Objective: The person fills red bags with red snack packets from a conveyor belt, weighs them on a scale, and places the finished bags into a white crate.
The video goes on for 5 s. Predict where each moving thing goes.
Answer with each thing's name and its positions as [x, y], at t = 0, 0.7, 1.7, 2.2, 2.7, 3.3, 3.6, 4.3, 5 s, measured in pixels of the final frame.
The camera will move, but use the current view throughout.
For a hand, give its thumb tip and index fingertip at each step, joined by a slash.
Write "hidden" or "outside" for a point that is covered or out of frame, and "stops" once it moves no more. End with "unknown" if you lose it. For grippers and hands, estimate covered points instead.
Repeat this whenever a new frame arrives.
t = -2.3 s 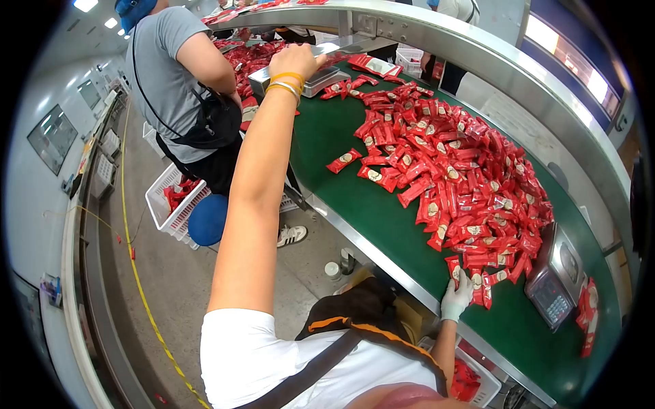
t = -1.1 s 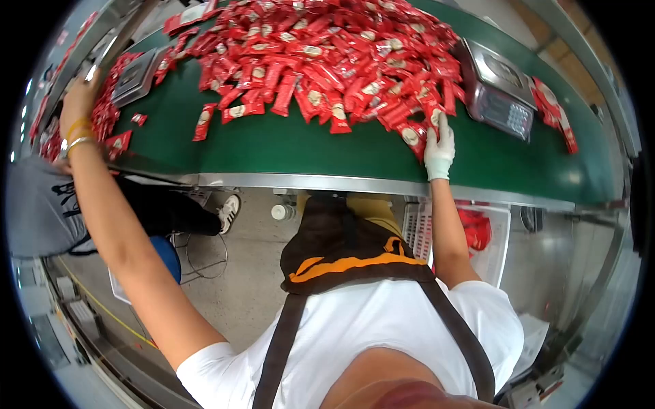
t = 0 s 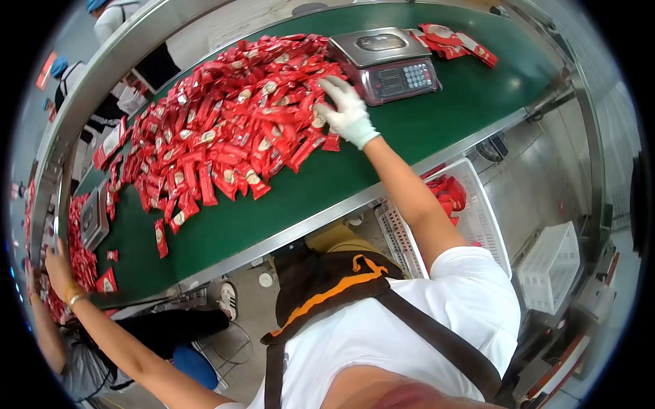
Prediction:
red snack bag with cream label: hidden [420, 36] [445, 49] [432, 120] [386, 155] [268, 258] [233, 258] [234, 271] [283, 229]
stack of empty red bags: [442, 40] [442, 40] [467, 43] [468, 102] [442, 130] [437, 129] [429, 131] stops
left hand: [57, 237]/[49, 242] [414, 184]/[420, 156] [418, 176]/[418, 152] [413, 186]/[418, 154] [376, 134]/[380, 133] [253, 263]/[252, 233] [213, 281]/[209, 254] [255, 218]/[240, 195] [257, 241]/[239, 241]
right hand: [318, 105]/[321, 80] [447, 80]/[464, 70] [467, 58]/[470, 59] [465, 126]/[466, 119] [422, 153]/[420, 142] [387, 134]/[388, 126] [357, 140]/[357, 130] [280, 235]/[271, 224] [307, 196]/[298, 193]

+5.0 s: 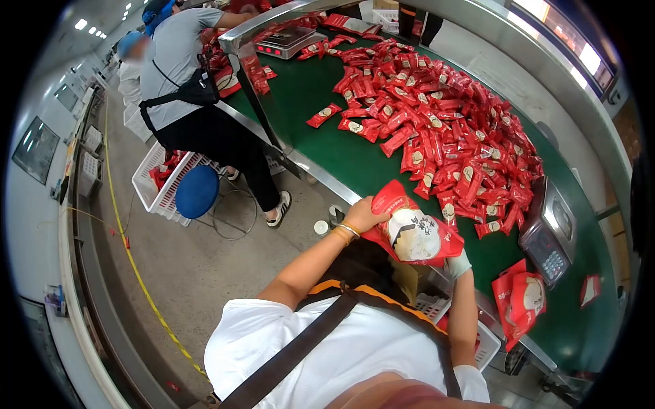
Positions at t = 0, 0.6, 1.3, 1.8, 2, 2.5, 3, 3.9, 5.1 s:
red snack bag with cream label: [411, 230] [405, 233] [399, 263] [396, 264] [396, 259] [408, 260] [417, 248] [417, 245] [379, 219]
left hand: [389, 211]/[373, 194] [381, 213]/[377, 199] [369, 249]/[374, 238] [371, 253]/[375, 243] [373, 246]/[375, 233] [379, 247]/[386, 232] [391, 240]/[399, 222] [394, 221]/[397, 214] [352, 198]/[354, 194]
right hand: [442, 235]/[437, 226] [407, 251]/[412, 225] [402, 274]/[411, 249] [396, 266]/[401, 246] [395, 267]/[398, 250] [407, 263]/[409, 247] [417, 250]/[417, 235] [417, 242]/[414, 228] [478, 168]/[494, 161]

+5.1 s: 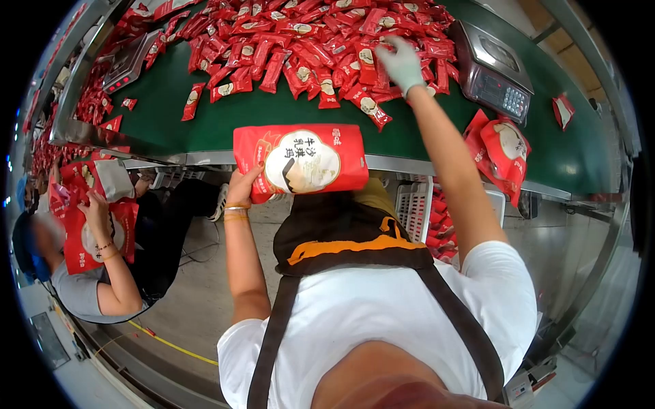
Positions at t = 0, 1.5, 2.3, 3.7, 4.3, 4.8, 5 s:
red snack bag with cream label: [302, 160] [304, 142] [300, 143] [303, 143] [315, 142] [485, 50] [500, 59]
handful of red snack packets: [387, 56] [411, 120] hidden hidden hidden hidden hidden
left hand: [261, 160]/[262, 153] [291, 142]/[281, 120] [292, 142]/[284, 117] [300, 143]/[290, 116] [327, 118]/[318, 109] [329, 126]/[317, 109] [336, 131]/[320, 110]
right hand: [373, 45]/[388, 29] [421, 137]/[418, 112] [303, 137]/[295, 127] [310, 139]/[304, 129] [358, 126]/[363, 113] [495, 69]/[491, 67] [504, 67]/[499, 65]

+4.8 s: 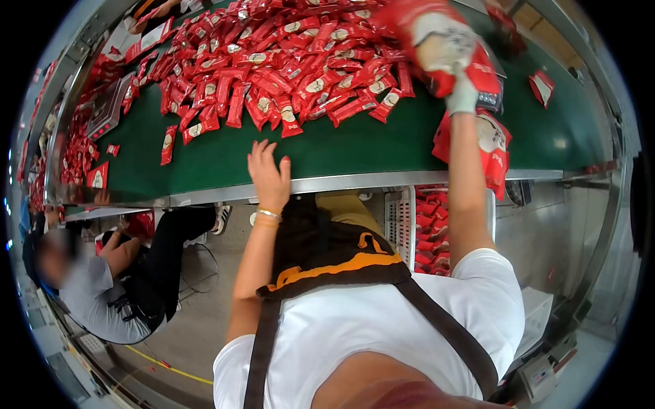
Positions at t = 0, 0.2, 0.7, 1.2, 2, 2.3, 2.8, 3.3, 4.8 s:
red snack bag with cream label: [442, 43] [463, 48] [466, 56] [466, 56] [466, 56] [466, 56] [466, 56] [460, 48] [294, 158]
handful of red snack packets: hidden hidden hidden [317, 37] [452, 119] [422, 125] [430, 134] stops
right hand: [456, 61]/[452, 59] [468, 56]/[464, 55] [326, 30]/[291, 20] [320, 45]/[329, 20] [447, 134]/[454, 118] [414, 141]/[439, 124] [486, 96]/[503, 89] [464, 55]/[466, 40] [356, 151]/[364, 131]

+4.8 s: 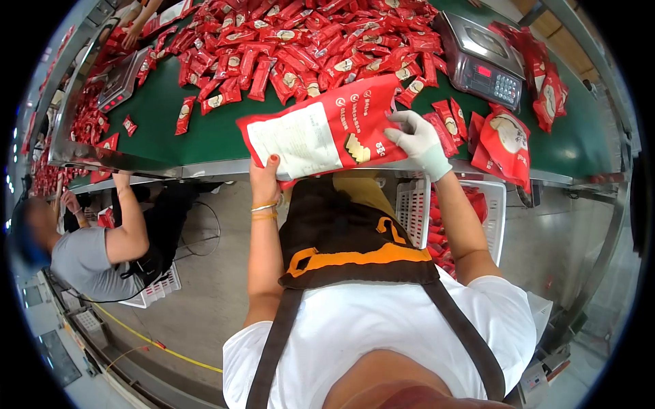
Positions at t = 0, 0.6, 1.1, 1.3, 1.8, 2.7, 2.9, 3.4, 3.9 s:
red snack bag with cream label: [322, 131] [359, 83] [424, 94] [433, 100] [458, 89] [326, 73] [274, 113] [266, 154] [261, 153]
left hand: [274, 149]/[269, 133] [323, 57]/[309, 55] [420, 67]/[408, 63] [427, 68]/[416, 63] [466, 43]/[452, 29] [270, 55]/[270, 51] [216, 126]/[222, 121] [267, 148]/[255, 129] [313, 160]/[309, 138]
right hand: [386, 129]/[393, 112] [425, 103]/[412, 92] [453, 112]/[450, 111] [463, 111]/[460, 110] [460, 111]/[453, 108] [423, 118]/[431, 89] [432, 109]/[449, 95] [420, 108]/[415, 84] [433, 97]/[414, 81]

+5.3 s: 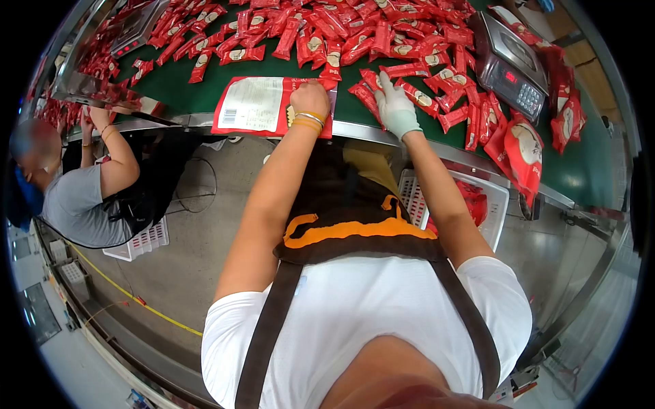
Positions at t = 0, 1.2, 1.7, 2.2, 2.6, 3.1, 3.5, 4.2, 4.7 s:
red snack bag with cream label: [273, 106] [257, 96] [260, 125] [282, 106] [284, 105] [284, 102] [284, 102] [282, 98] [282, 97]
small bunch of red snack packets: [368, 97] [372, 104] [329, 71] [325, 41] [372, 93] [363, 104] [359, 109] [368, 100] [368, 100]
left hand: [317, 84]/[312, 87] [256, 97]/[263, 83] [291, 94]/[296, 88] [320, 84]/[328, 69] [328, 136]/[330, 115] [323, 122]/[318, 105] [332, 120]/[329, 101] [339, 101]/[325, 91] [331, 93]/[325, 93]
right hand: [378, 92]/[384, 72] [380, 121]/[384, 93] [341, 83]/[330, 61] [338, 52]/[332, 31] [383, 108]/[383, 82] [374, 119]/[373, 94] [368, 122]/[365, 98] [375, 115]/[381, 90] [376, 115]/[382, 90]

